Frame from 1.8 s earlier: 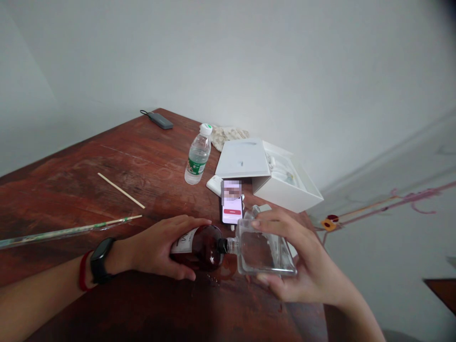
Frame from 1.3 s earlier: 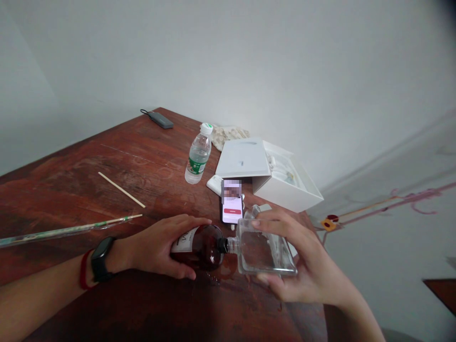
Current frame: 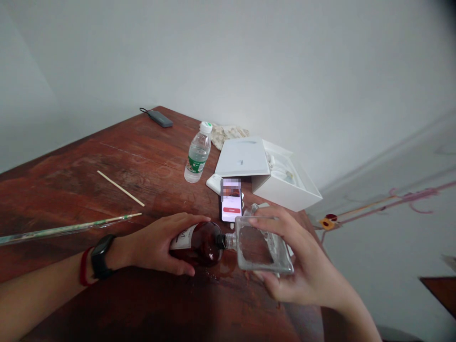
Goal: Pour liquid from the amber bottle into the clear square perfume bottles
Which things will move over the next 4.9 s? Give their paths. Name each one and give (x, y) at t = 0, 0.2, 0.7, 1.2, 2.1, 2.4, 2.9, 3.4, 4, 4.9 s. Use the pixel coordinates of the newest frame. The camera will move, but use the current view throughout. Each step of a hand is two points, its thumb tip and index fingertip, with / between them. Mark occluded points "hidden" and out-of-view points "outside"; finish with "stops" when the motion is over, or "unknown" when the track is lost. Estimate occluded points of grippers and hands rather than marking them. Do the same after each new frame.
right hand: (257, 266)/(247, 226) (258, 266)/(247, 225) (259, 268)/(248, 227) (261, 268)/(249, 228) (260, 267)/(249, 229) (261, 268)/(249, 228) (259, 265)/(250, 228) (261, 268)/(249, 228) (257, 268)/(260, 218) (256, 266)/(255, 218)

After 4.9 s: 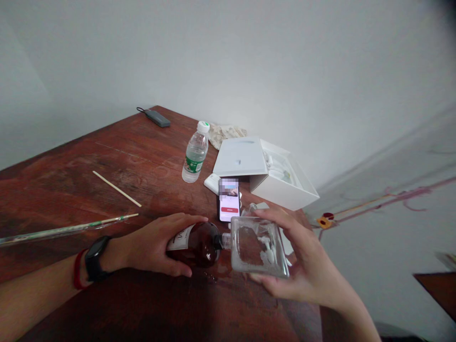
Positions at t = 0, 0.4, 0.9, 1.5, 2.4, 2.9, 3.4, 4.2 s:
clear square perfume bottle: (257, 246) (258, 246) (258, 245) (257, 246) (255, 243) (254, 245) (244, 242) (233, 238)
left hand: (191, 281)/(208, 221) (191, 281)/(208, 221) (190, 281)/(207, 221) (191, 283)/(207, 222) (190, 282)/(207, 220) (189, 284)/(207, 221) (183, 276)/(203, 220) (183, 276)/(203, 220)
right hand: (254, 266)/(253, 218) (253, 265)/(252, 215) (252, 266)/(253, 212) (252, 267)/(255, 208) (252, 264)/(264, 200) (252, 265)/(262, 199) (246, 263)/(245, 195) (239, 261)/(229, 191)

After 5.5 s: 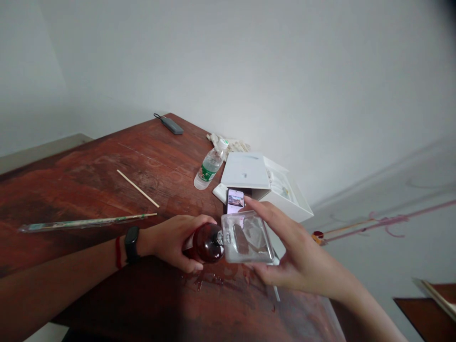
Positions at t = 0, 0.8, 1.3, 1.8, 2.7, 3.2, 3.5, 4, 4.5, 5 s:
clear square perfume bottle: (246, 237) (243, 239) (242, 239) (242, 240) (238, 241) (237, 242) (236, 242) (236, 244) stops
right hand: (251, 256)/(242, 199) (244, 265)/(238, 200) (244, 265)/(236, 199) (245, 264)/(232, 200) (243, 260)/(223, 207) (244, 257)/(223, 209) (241, 258)/(221, 212) (240, 260)/(222, 216) (240, 261)/(223, 221) (241, 264)/(222, 224)

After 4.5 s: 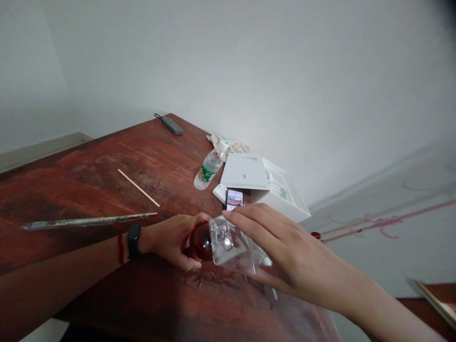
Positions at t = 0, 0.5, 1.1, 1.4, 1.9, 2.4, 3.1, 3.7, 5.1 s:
clear square perfume bottle: (236, 244) (237, 245) (240, 242) (239, 239) (237, 236) (237, 235) (242, 237) (244, 243) (238, 238)
left hand: (197, 268)/(212, 234) (197, 268)/(212, 234) (197, 269)/(213, 232) (198, 269)/(214, 232) (197, 268)/(212, 233) (197, 268)/(213, 233) (198, 269)/(214, 229) (198, 268)/(214, 230) (194, 262)/(206, 218)
right hand: (239, 258)/(223, 220) (240, 261)/(223, 223) (242, 264)/(234, 214) (243, 260)/(231, 209) (241, 258)/(224, 204) (242, 256)/(222, 205) (241, 263)/(239, 209) (236, 264)/(254, 222) (244, 252)/(232, 231)

